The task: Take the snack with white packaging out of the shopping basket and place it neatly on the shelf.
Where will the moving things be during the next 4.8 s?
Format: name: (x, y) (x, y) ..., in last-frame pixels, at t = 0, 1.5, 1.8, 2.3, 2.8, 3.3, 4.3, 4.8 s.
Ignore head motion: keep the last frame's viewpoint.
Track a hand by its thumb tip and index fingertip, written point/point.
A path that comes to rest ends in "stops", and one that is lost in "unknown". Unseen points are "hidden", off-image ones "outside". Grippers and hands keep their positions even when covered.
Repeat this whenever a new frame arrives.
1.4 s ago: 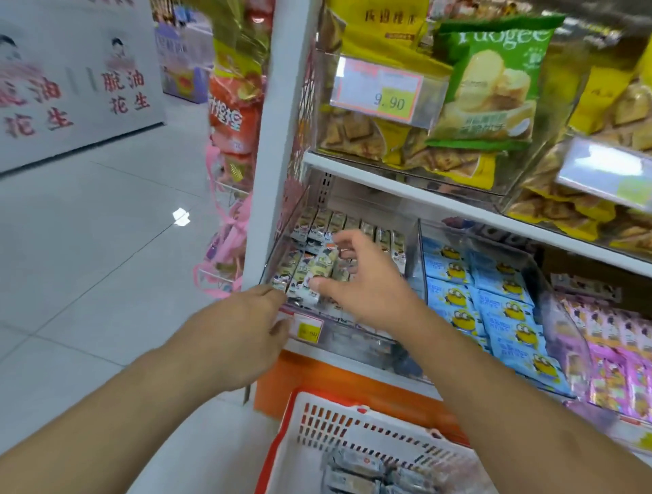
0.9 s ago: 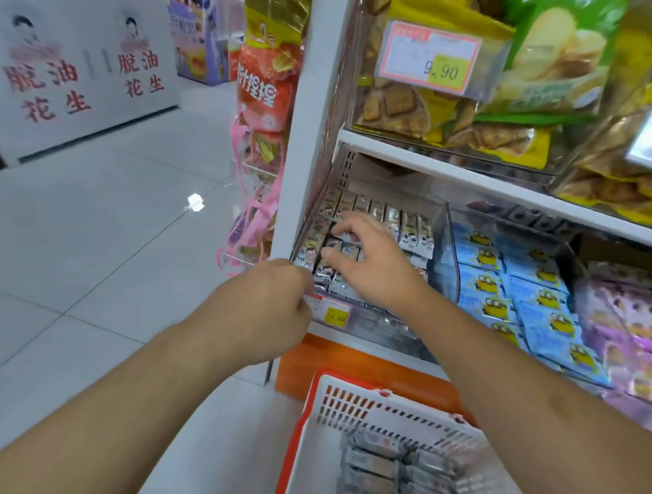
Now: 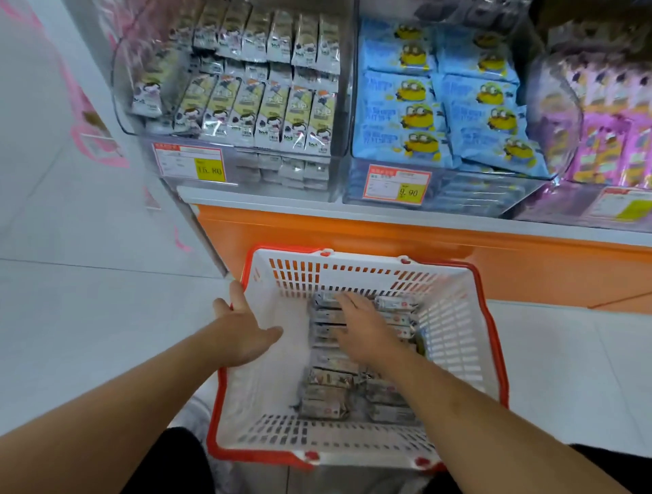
white snack packet: hidden (303, 232) (292, 204) (187, 69) (185, 80) stops
left hand: (281, 325)/(232, 280) (317, 250)/(308, 240) (290, 187)/(288, 214) (154, 131)/(142, 116) (161, 123)/(146, 113) (265, 282)/(242, 258) (282, 344)/(240, 275) (344, 326)/(338, 304)
right hand: (337, 324)/(340, 289) (292, 272)/(299, 193) (272, 252)/(289, 159) (152, 86)/(184, 20) (158, 96)/(185, 40) (303, 261)/(301, 254) (320, 386)/(319, 382) (337, 263)/(357, 280)

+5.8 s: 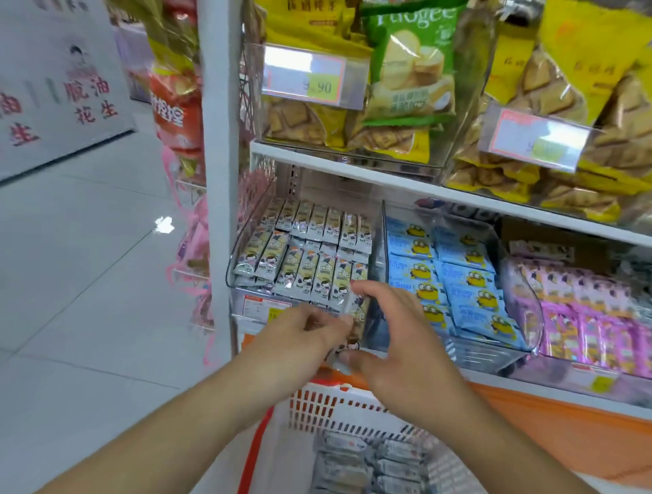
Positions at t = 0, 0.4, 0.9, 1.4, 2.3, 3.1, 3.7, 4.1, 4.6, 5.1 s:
white snack packet: (351, 323) (296, 258) (290, 259) stops
white snack packet: hidden hidden hidden hidden (346, 454) (370, 351) (351, 313) (310, 265) stops
left hand: (354, 310)/(344, 324) (279, 292)/(267, 283) (289, 304)/(292, 299) (298, 468)/(265, 398) (297, 452)/(265, 392) (373, 347)/(360, 335) (307, 302)/(299, 284) (287, 294)/(282, 288) (313, 306)/(307, 314) (301, 445)/(263, 393)
right hand: (337, 352)/(348, 287) (284, 273)/(297, 224) (302, 285)/(304, 248) outside/(363, 479) (348, 432)/(344, 441) (366, 384)/(366, 326) (337, 339)/(352, 284) (299, 275)/(313, 248) (334, 297)/(334, 291) (402, 463)/(401, 447)

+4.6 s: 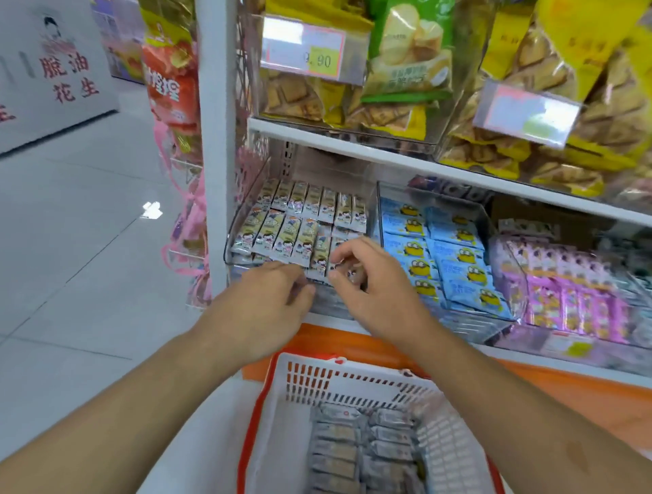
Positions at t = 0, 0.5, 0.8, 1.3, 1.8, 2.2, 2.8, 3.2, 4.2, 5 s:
white snack packet: hidden hidden hidden (382, 438) (370, 354) (354, 324) (323, 247) stops
left hand: (312, 281)/(306, 289) (300, 414)/(262, 368) (309, 421)/(264, 368) (310, 417)/(263, 370) (392, 357)/(375, 365) (366, 315)/(351, 319) (300, 289)/(281, 273) (311, 282)/(298, 264) (303, 431)/(266, 370) (320, 387)/(304, 384)
right hand: (332, 272)/(332, 266) (394, 429)/(394, 415) (385, 430)/(388, 403) (378, 430)/(379, 425) (376, 377)/(372, 316) (345, 349)/(356, 284) (308, 256)/(323, 229) (314, 261)/(325, 228) (380, 491)/(381, 460) (370, 438)/(363, 418)

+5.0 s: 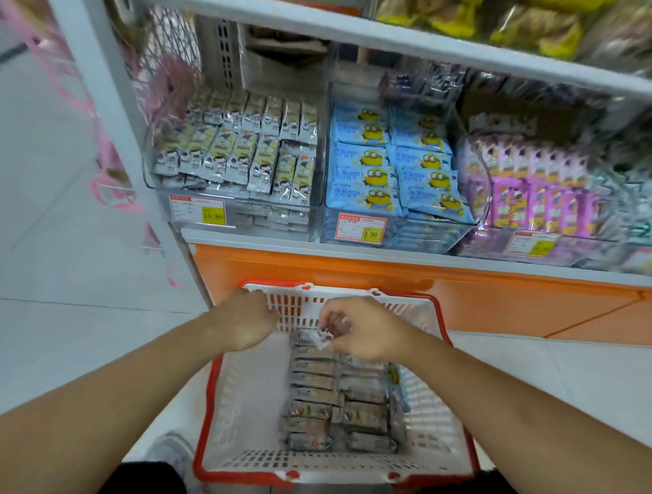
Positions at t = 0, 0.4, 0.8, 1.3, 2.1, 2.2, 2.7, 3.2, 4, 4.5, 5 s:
white snack packet: (324, 335) (289, 283) (283, 240) (286, 162) stops
white snack packet: hidden hidden hidden hidden hidden hidden hidden (339, 391) (302, 195) (304, 148) (302, 163)
left hand: (277, 308)/(264, 308) (293, 226)/(311, 248) (277, 200)/(296, 222) (227, 187)/(226, 182) (251, 218)/(259, 195) (265, 254)/(271, 236) (270, 358)/(226, 303) (272, 357)/(227, 304) (318, 183)/(306, 209) (290, 144)/(293, 138) (287, 166)/(289, 151)
right hand: (329, 349)/(322, 332) (320, 299)/(272, 280) (271, 272)/(268, 187) (269, 170)/(284, 115) (303, 169)/(307, 155) (317, 211)/(320, 209) (355, 410)/(360, 397) (348, 397)/(345, 399) (282, 225)/(288, 155) (290, 171)/(292, 107) (291, 180)/(291, 127)

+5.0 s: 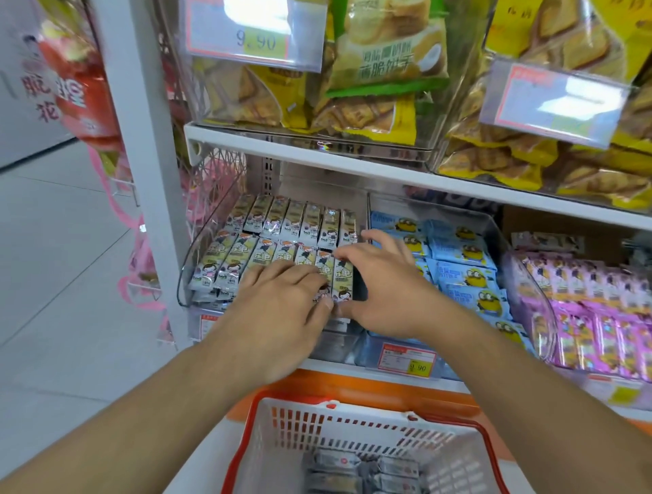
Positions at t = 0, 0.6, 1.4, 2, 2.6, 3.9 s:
white snack packet: hidden hidden hidden hidden outside (242, 199)
left hand: (331, 295)/(331, 272) (340, 307)/(344, 284) (306, 465)/(298, 428) outside/(222, 445) outside (209, 295)/(219, 307)
right hand: (332, 303)/(334, 245) (336, 296)/(341, 243) (400, 489)/(393, 477) outside (411, 457)/(411, 432) (228, 209)/(247, 177)

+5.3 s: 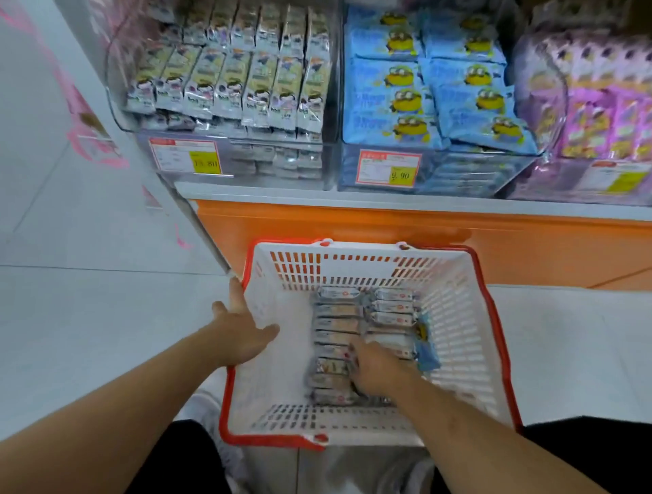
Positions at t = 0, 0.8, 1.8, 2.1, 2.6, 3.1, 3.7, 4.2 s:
white snack packet: hidden (325, 263) (255, 148) (205, 23) outside outside stops
left hand: (276, 323)/(231, 275) (328, 235)/(322, 253) (239, 111)/(253, 130) (131, 90)/(164, 125) (138, 76)/(157, 132) (201, 129)/(196, 166) (284, 310)/(233, 270) (288, 309)/(234, 271)
right hand: (351, 369)/(352, 356) (310, 219)/(334, 210) (235, 193)/(215, 40) (179, 40)/outside outside (234, 51)/(228, 34) (352, 322)/(347, 300) (336, 322)/(334, 295)

